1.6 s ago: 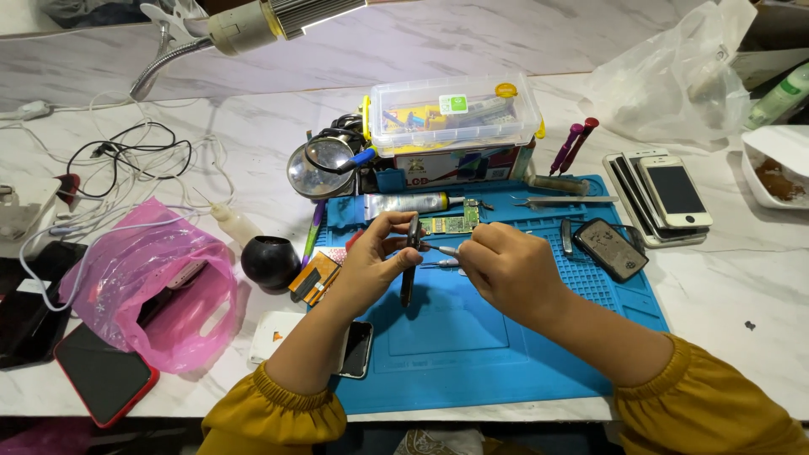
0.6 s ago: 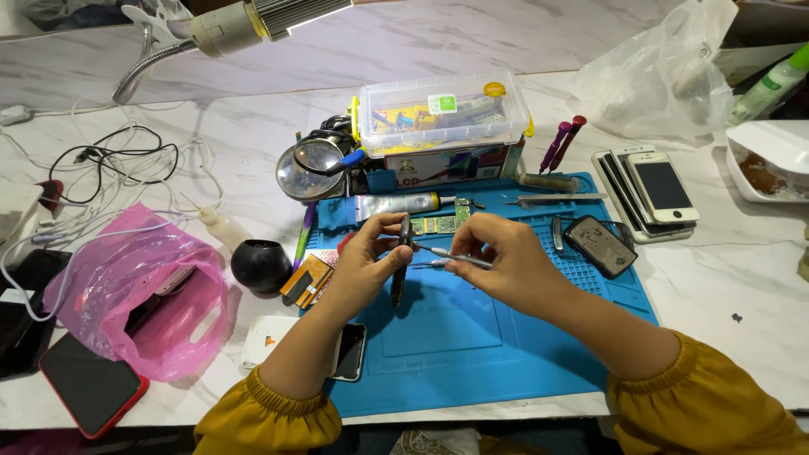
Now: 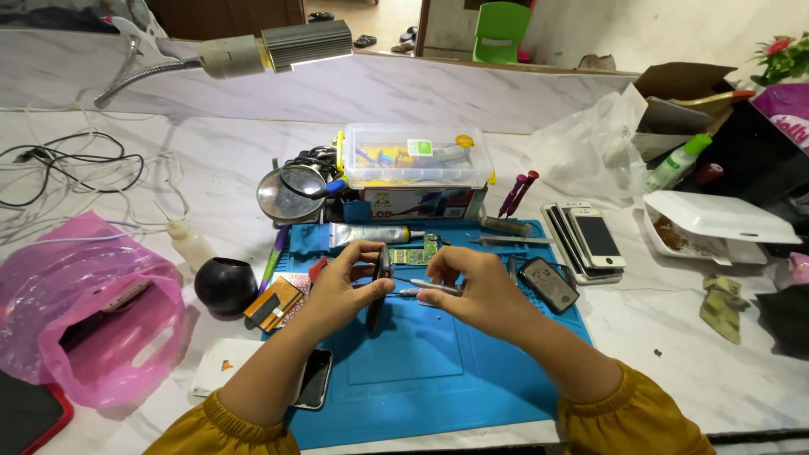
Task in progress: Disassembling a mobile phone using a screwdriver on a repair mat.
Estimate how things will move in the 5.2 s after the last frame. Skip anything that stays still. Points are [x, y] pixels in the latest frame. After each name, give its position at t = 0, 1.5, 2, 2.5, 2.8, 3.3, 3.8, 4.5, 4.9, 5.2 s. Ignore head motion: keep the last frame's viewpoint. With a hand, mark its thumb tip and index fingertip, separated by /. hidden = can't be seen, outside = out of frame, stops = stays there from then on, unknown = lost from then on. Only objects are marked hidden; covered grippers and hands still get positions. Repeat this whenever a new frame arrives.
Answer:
black BlackBerry-style phone: [378, 288] [382, 285] [379, 284] [380, 284] [381, 285] [396, 300] [404, 304] [385, 316] [388, 316] [374, 314]
silver precision screwdriver: [431, 287] [426, 289] [432, 291] [421, 291] [426, 275] [432, 260] [434, 271] [428, 270] [431, 268] [395, 300]
black phone keypad: hidden hidden hidden hidden hidden hidden hidden [398, 286] [401, 287] [381, 286]
left hand: [394, 284]/[384, 247] [393, 300]/[387, 245] [391, 295]/[383, 244] [388, 296]/[382, 245] [382, 280]/[385, 242] [384, 306]/[401, 258] [409, 343]/[412, 272] [392, 282]/[406, 270] [390, 278]/[407, 267] [370, 264]/[401, 273]
right hand: [424, 292]/[430, 279] [433, 283]/[431, 276] [425, 300]/[424, 250] [423, 291]/[423, 256] [430, 277]/[422, 269] [425, 266]/[425, 256] [418, 284]/[426, 268] [412, 289]/[417, 265] [414, 293]/[418, 264] [410, 289]/[404, 292]

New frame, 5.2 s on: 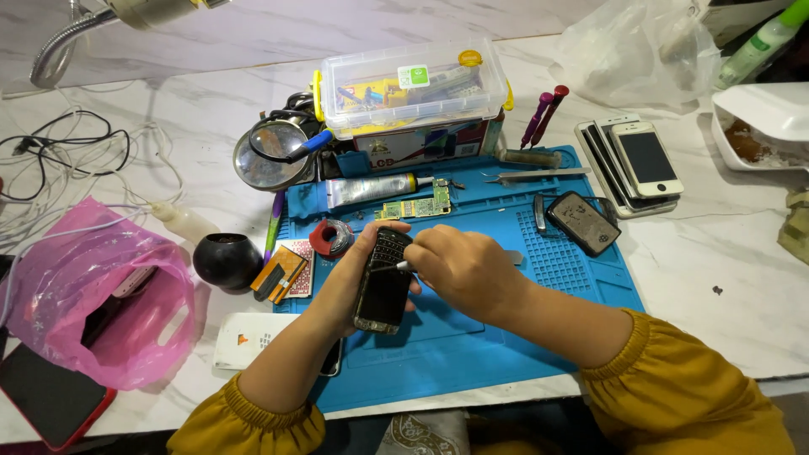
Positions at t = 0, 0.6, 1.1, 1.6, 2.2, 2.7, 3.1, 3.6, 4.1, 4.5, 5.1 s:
black BlackBerry-style phone: [384, 281] [394, 275] [406, 277] [395, 272] [401, 268] [404, 274] [403, 276] [401, 276] [388, 252] [394, 295] [386, 296]
silver precision screwdriver: [404, 265] [455, 208] [451, 214] [459, 236] [450, 249] [439, 252] [446, 254] [438, 283] [444, 259] [443, 262] [450, 236]
left hand: [372, 228]/[412, 231] [389, 250]/[406, 220] [422, 280]/[415, 232] [398, 251]/[405, 221] [416, 269]/[394, 219] [413, 260]/[402, 220] [405, 257]/[409, 221] [402, 266]/[403, 219] [414, 282]/[374, 214] [413, 270]/[413, 239] [404, 256]/[421, 244]
right hand: [421, 251]/[414, 255] [425, 239]/[428, 199] [433, 244]/[433, 205] [418, 252]/[424, 217] [422, 262]/[429, 234] [426, 258]/[426, 241] [421, 261]/[424, 239] [415, 262]/[410, 255] [419, 270]/[428, 249] [426, 274]/[434, 258] [423, 261]/[434, 233]

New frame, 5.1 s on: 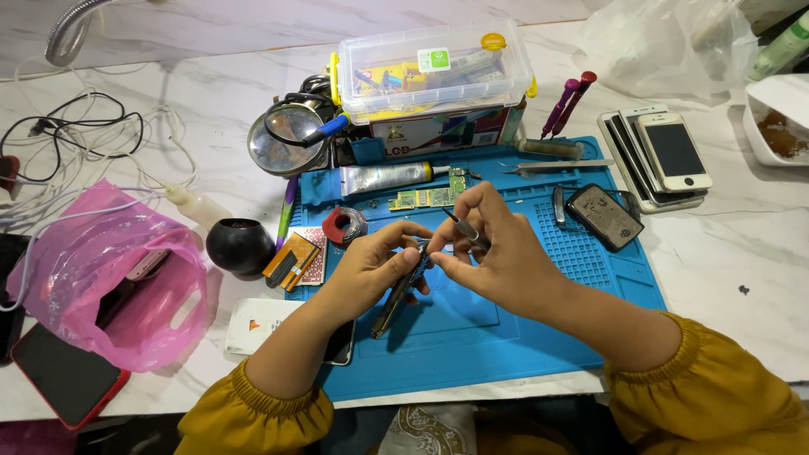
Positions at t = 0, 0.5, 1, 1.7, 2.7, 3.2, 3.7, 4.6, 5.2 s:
black BlackBerry-style phone: [401, 289] [416, 283] [412, 291] [418, 292] [405, 245] [409, 247] [411, 234] [369, 235] [380, 234]
silver precision screwdriver: [468, 230] [454, 275] [465, 268] [454, 274] [439, 227] [445, 230] [451, 228] [441, 218] [446, 213]
black phone keypad: hidden hidden hidden hidden [402, 220] [399, 225] [405, 213] [369, 215] [381, 219]
left hand: [420, 249]/[437, 237] [424, 255]/[424, 227] [421, 249]/[433, 236] [425, 252]/[430, 235] [405, 245]/[403, 193] [395, 244]/[397, 190] [406, 252]/[415, 197] [320, 204]/[408, 221] [337, 221]/[395, 217]
right hand: [439, 255]/[452, 226] [432, 253]/[443, 254] [434, 251]/[448, 251] [432, 254]/[449, 261] [410, 283]/[412, 227] [412, 279]/[416, 225] [411, 270]/[426, 213] [448, 223]/[434, 212] [480, 213]/[456, 205]

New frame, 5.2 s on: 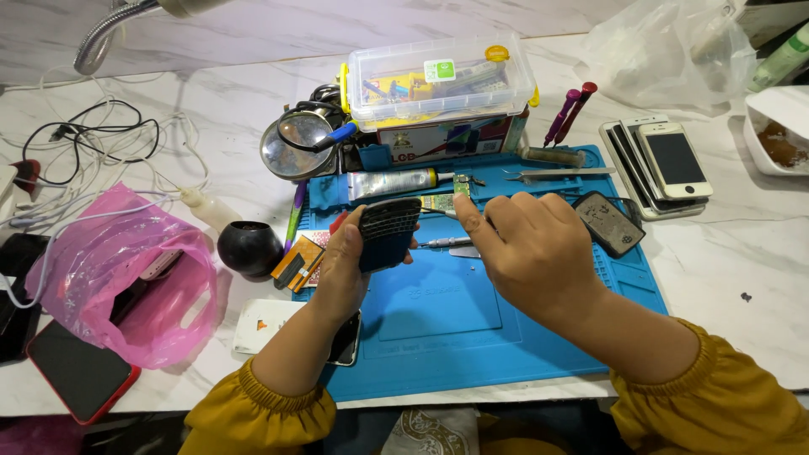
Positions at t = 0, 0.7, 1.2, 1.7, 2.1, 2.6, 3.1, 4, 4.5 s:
black BlackBerry-style phone: [388, 235] [404, 253] [403, 256] [400, 247] [407, 248] [403, 249] [407, 247] [411, 244] [418, 243]
silver precision screwdriver: [453, 215] [467, 226] [465, 233] [461, 219] [451, 232] [449, 228] [461, 196] [485, 248] [495, 226]
black phone keypad: [389, 220] [413, 243] [411, 247] [406, 235] [416, 239] [411, 222] [413, 222] [429, 231] [437, 228]
left hand: [347, 222]/[403, 219] [383, 240]/[420, 238] [376, 239]/[421, 242] [370, 232]/[416, 230] [386, 245]/[420, 249] [376, 226]/[421, 230] [378, 218]/[427, 218] [379, 232]/[423, 226] [397, 237]/[429, 215]
right hand: [486, 216]/[462, 208] [496, 194]/[474, 215] [482, 199]/[465, 223] [482, 191]/[461, 203] [462, 212]/[457, 226] [459, 207]/[460, 222] [466, 196]/[462, 197] [445, 230]/[447, 224] [453, 217]/[451, 212]

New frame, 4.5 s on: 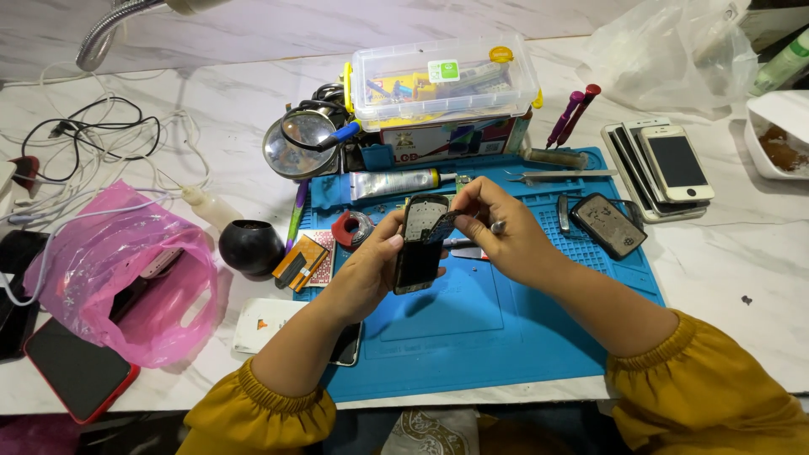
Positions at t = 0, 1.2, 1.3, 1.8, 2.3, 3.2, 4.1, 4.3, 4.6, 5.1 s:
black BlackBerry-style phone: [421, 244] [403, 219] [400, 220] [381, 223] [376, 222] [394, 225] stops
silver precision screwdriver: [497, 227] [467, 263] [464, 246] [441, 230] [443, 228] [444, 221] [453, 222] [452, 223] [446, 222] [453, 225]
black phone keypad: [440, 229] [437, 307] stops
left hand: [400, 238]/[432, 216] [373, 224]/[402, 197] [368, 219]/[397, 193] [339, 208]/[393, 200] [335, 205]/[391, 200] [373, 237]/[394, 210] [393, 237]/[406, 215] [397, 236]/[407, 216] [389, 234]/[403, 216] [390, 232]/[404, 215]
right hand: [455, 218]/[454, 213] [441, 264]/[446, 254] [449, 248]/[448, 235] [451, 231]/[443, 230] [456, 233]/[451, 231] [460, 226]/[450, 220] [453, 232]/[464, 221] [460, 218]/[469, 242] [460, 225]/[460, 231] [459, 228]/[464, 231]

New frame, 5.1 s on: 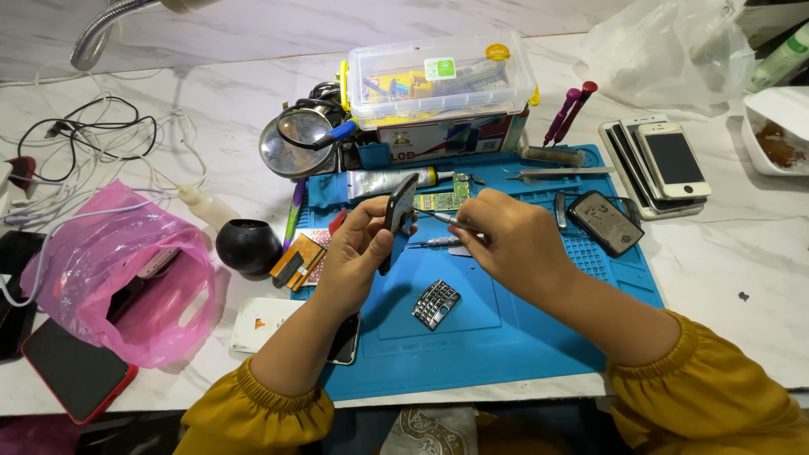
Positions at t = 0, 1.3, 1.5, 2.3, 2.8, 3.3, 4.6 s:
silver precision screwdriver: [451, 222] [448, 219] [448, 221] [462, 223] [448, 246] [448, 248] [465, 259]
left hand: [388, 229]/[401, 212] [388, 231]/[401, 216] [387, 231]/[398, 215] [383, 225]/[395, 212] [384, 232]/[400, 214] [389, 243]/[392, 209] [405, 253]/[394, 210]
right hand: [457, 225]/[462, 228] [462, 217]/[456, 212] [452, 225]/[455, 193] [459, 232]/[450, 212] [446, 246]/[435, 239] [442, 250]/[433, 240] [460, 209]/[439, 260]

